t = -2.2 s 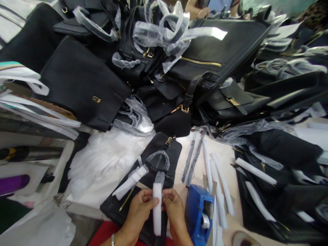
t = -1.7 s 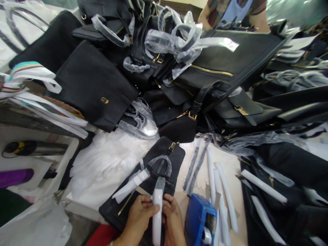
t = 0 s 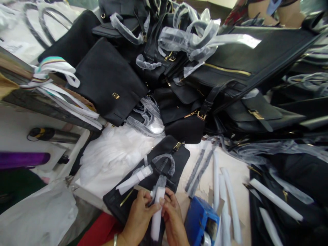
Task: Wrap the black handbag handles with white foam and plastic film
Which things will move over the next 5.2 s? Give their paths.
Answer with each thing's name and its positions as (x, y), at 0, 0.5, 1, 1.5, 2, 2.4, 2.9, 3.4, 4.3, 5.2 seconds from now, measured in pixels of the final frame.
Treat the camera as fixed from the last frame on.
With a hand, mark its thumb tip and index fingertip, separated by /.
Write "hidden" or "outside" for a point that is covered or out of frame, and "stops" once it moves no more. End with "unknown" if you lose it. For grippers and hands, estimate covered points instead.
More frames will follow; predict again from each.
left hand: (160, 203)/(152, 199) (158, 201)/(147, 197) (160, 201)/(156, 193) (161, 201)/(157, 198) (161, 200)/(157, 195) (161, 199)/(161, 193) (160, 199)/(161, 191) (157, 197)/(157, 199) (157, 198)/(152, 197) (154, 197)/(149, 203)
right hand: (163, 199)/(164, 190) (163, 198)/(166, 190) (163, 198)/(165, 190) (165, 198)/(165, 192) (162, 198)/(166, 192) (161, 198)/(168, 193) (161, 197)/(170, 194) (166, 210)/(168, 194) (159, 198)/(161, 201) (158, 199)/(159, 201)

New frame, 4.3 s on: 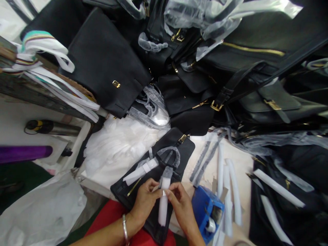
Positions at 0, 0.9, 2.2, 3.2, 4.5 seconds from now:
right hand: (167, 190)/(169, 192) (166, 190)/(167, 192) (170, 185)/(169, 192) (170, 193)/(171, 199) (171, 193)/(173, 191)

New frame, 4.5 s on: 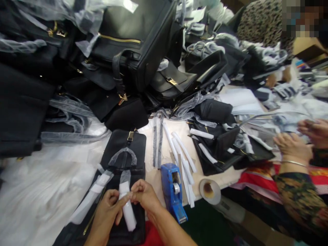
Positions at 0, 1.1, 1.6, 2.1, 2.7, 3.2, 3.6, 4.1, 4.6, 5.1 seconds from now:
bag strap wrapped in white foam: (127, 205) (124, 204) (125, 207) (126, 210) (124, 210) (124, 212) (124, 212) (124, 211) stops
piece of clear tape: hidden hidden hidden (185, 227) (184, 221) (155, 213) (124, 203) (125, 200) stops
right hand: (127, 194)/(133, 189) (184, 210)/(182, 212) (192, 195)/(191, 192) (187, 227)/(186, 232) (186, 225)/(185, 229) unknown

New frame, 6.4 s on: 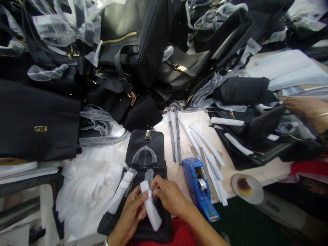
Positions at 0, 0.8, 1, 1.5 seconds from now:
right hand: (158, 192)/(152, 189) (155, 195)/(151, 199) (155, 197)/(149, 200) (164, 196)/(159, 190)

